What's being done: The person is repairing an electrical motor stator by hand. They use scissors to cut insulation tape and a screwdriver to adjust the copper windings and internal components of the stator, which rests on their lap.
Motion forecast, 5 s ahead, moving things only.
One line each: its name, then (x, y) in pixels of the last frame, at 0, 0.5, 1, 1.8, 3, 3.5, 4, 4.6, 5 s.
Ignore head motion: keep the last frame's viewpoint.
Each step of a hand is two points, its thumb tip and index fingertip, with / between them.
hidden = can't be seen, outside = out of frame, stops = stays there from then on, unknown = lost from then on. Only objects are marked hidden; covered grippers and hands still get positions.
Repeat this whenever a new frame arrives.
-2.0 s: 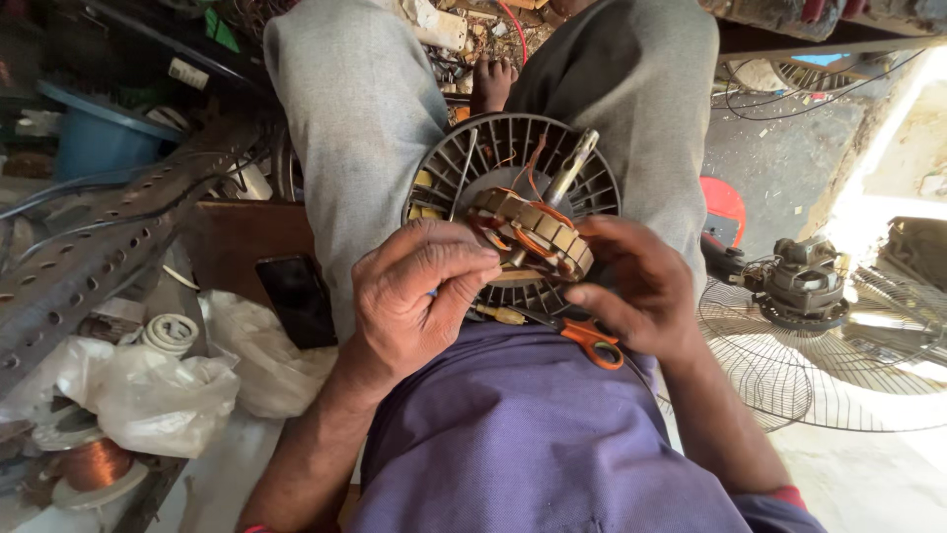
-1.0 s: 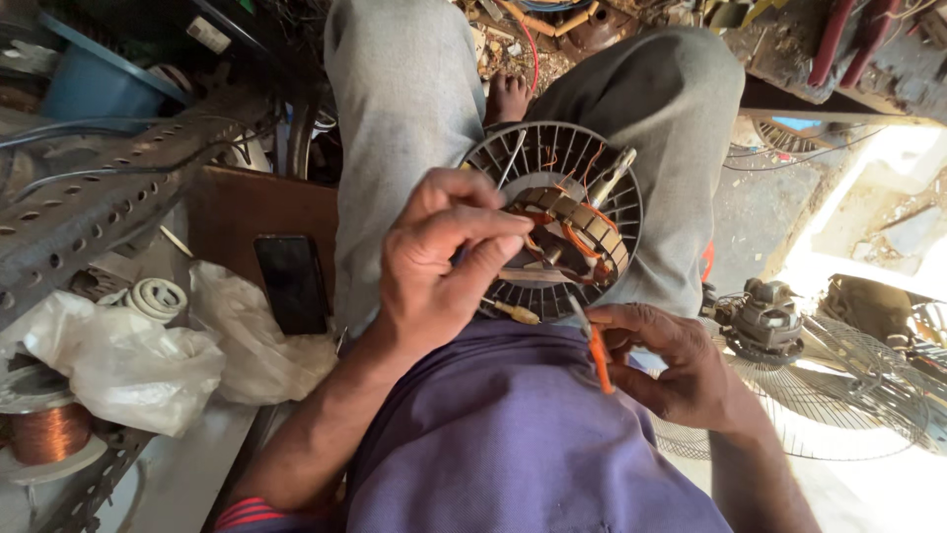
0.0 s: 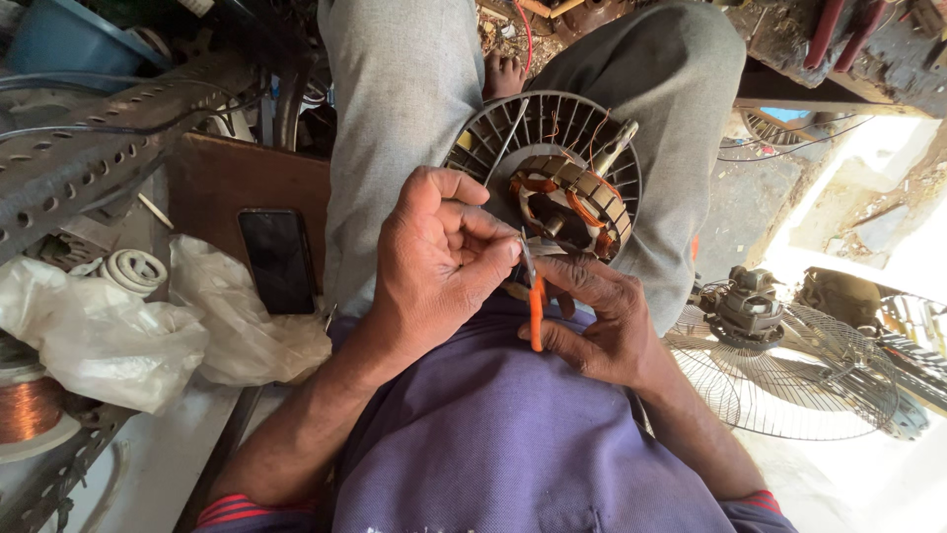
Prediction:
orange-handled scissors: (536, 299) (532, 300) (536, 296) hidden (598, 319) stops
motor stator with copper windings: (570, 209) (570, 209) (570, 209) (570, 209) (570, 209) (570, 209) (594, 232) (564, 228) (578, 228)
small pale insulation strip: (522, 241) (520, 236) (520, 239) (598, 307) hidden hidden hidden (583, 215) (606, 221)
left hand: (512, 242)/(479, 193) (508, 236)/(474, 191) (510, 242)/(478, 200) (566, 315)/(591, 307) unknown
right hand: (525, 338)/(531, 258) (520, 341)/(527, 258) (526, 331)/(530, 257) (598, 324)/(590, 287) (591, 269)/(585, 241) (597, 255)/(585, 252) (612, 265)/(650, 188) (571, 269)/(601, 210) (583, 274)/(612, 208)

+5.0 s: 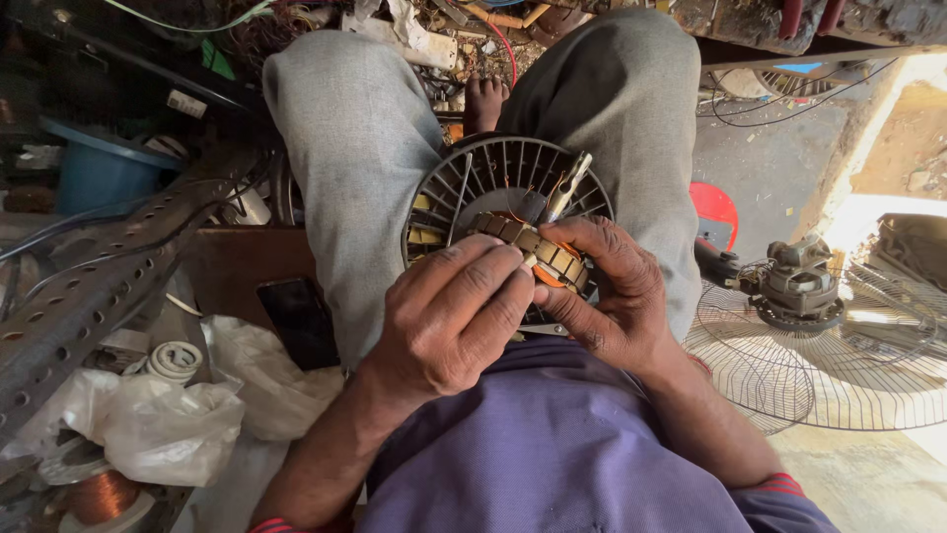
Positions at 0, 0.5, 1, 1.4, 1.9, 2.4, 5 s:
small pale insulation strip: (528, 262) (535, 254) (525, 254) (516, 254) (506, 253) (525, 255) hidden
left hand: (536, 285)/(525, 270) (539, 289)/(531, 258) (547, 293)/(542, 262) (553, 289)/(545, 254) (488, 263)/(491, 253) (519, 292)/(520, 262) unknown
right hand: (536, 300)/(550, 234) (540, 292)/(552, 227) (545, 303)/(558, 232) (544, 303)/(556, 229) (544, 310)/(546, 222) (540, 314)/(545, 222) (688, 233)/(682, 191)

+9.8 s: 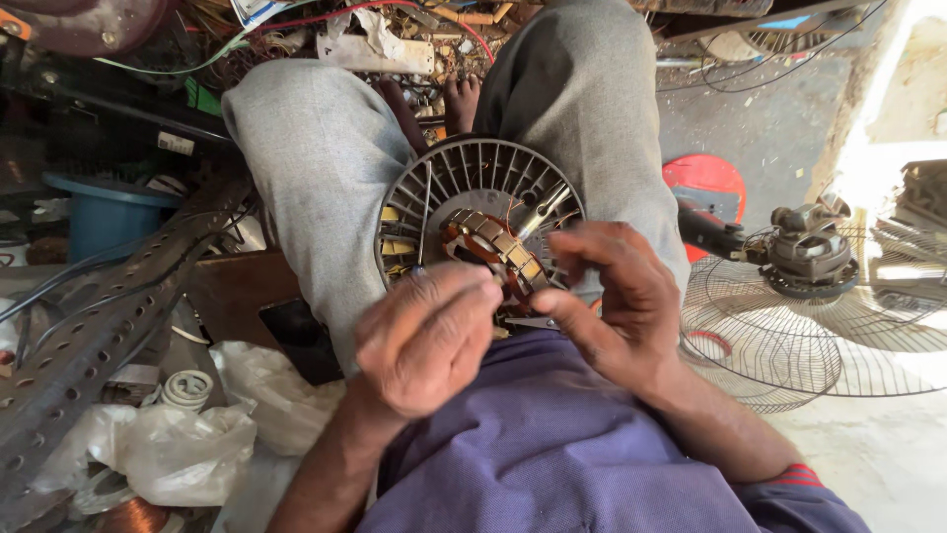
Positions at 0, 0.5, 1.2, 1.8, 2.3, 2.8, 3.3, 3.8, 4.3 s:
small pale insulation strip: (525, 298) (513, 257) hidden hidden hidden hidden (493, 281) (530, 325) hidden
left hand: (498, 301)/(497, 282) (508, 295)/(512, 267) (519, 290)/(513, 265) (540, 292)/(527, 263) (532, 277)/(533, 248) (534, 276)/(528, 253) (484, 277)/(488, 267) (530, 350)/(528, 327) (515, 332)/(516, 319)
right hand: (542, 305)/(552, 258) (526, 302)/(536, 239) (530, 303)/(538, 239) (537, 306)/(542, 240) (542, 306)/(546, 240) (538, 304)/(545, 240) (527, 304)/(546, 240) (541, 341)/(542, 328) (530, 357)/(528, 338)

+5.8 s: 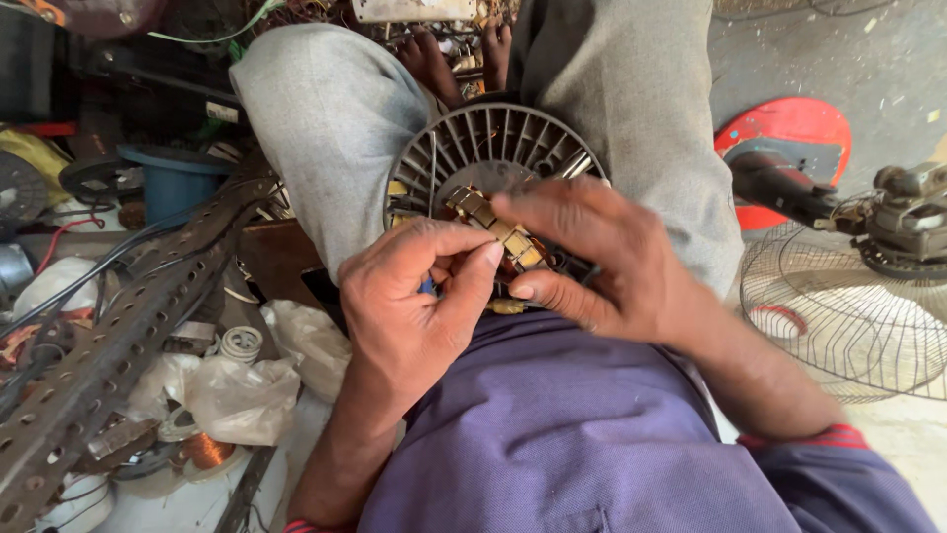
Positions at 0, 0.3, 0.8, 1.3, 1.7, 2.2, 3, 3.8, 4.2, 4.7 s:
left hand: (492, 247)/(485, 235) (508, 265)/(496, 236) (488, 264)/(482, 244) (482, 268)/(488, 241) (504, 260)/(497, 233) (526, 268)/(499, 243) (487, 263)/(485, 233) (455, 306)/(451, 302) (467, 312)/(465, 300) (469, 314)/(461, 307)
right hand: (519, 295)/(511, 198) (531, 227)/(498, 179) (566, 223)/(561, 205) (531, 280)/(527, 204) (533, 280)/(526, 203) (541, 282)/(535, 214) (520, 292)/(532, 210) (598, 337)/(578, 311) stops

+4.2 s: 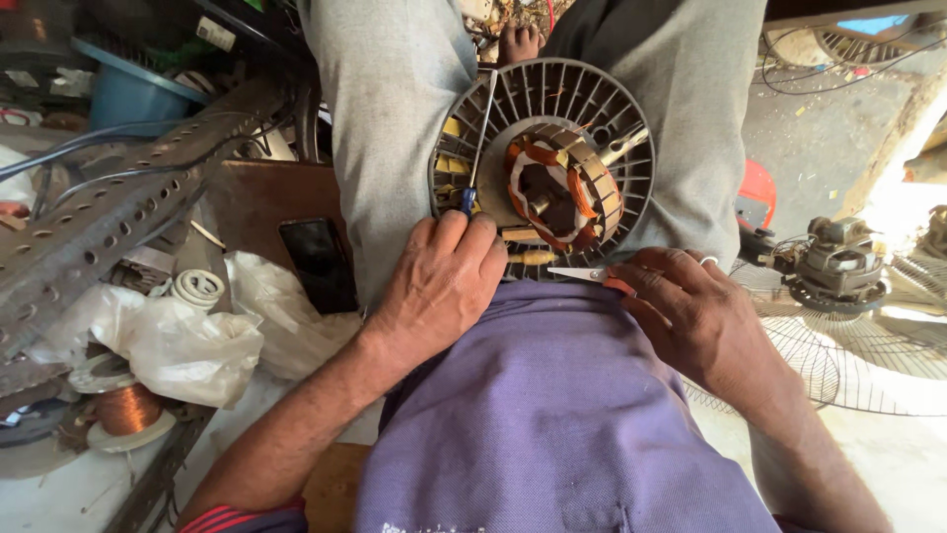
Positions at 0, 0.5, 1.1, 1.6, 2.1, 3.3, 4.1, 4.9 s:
motor stator with copper windings: (564, 188) (564, 188) (564, 188) (564, 188) (564, 188) (560, 161) (560, 172) (559, 169)
small pale insulation strip: hidden hidden hidden (572, 292) (569, 282) (583, 125) (587, 130) (598, 131)
left hand: (487, 263)/(485, 251) (492, 264)/(481, 257) (520, 292)/(515, 280) (556, 306)/(567, 277) (562, 298)/(566, 269) (569, 148)/(578, 117) (575, 165)/(579, 137) (606, 145)/(600, 118)
right hand: (622, 306)/(614, 272) (620, 303)/(614, 271) (617, 322)/(616, 278) (589, 295)/(573, 259) (584, 308)/(582, 264) (600, 197)/(611, 126) (602, 204)/(604, 136) (605, 212)/(609, 136)

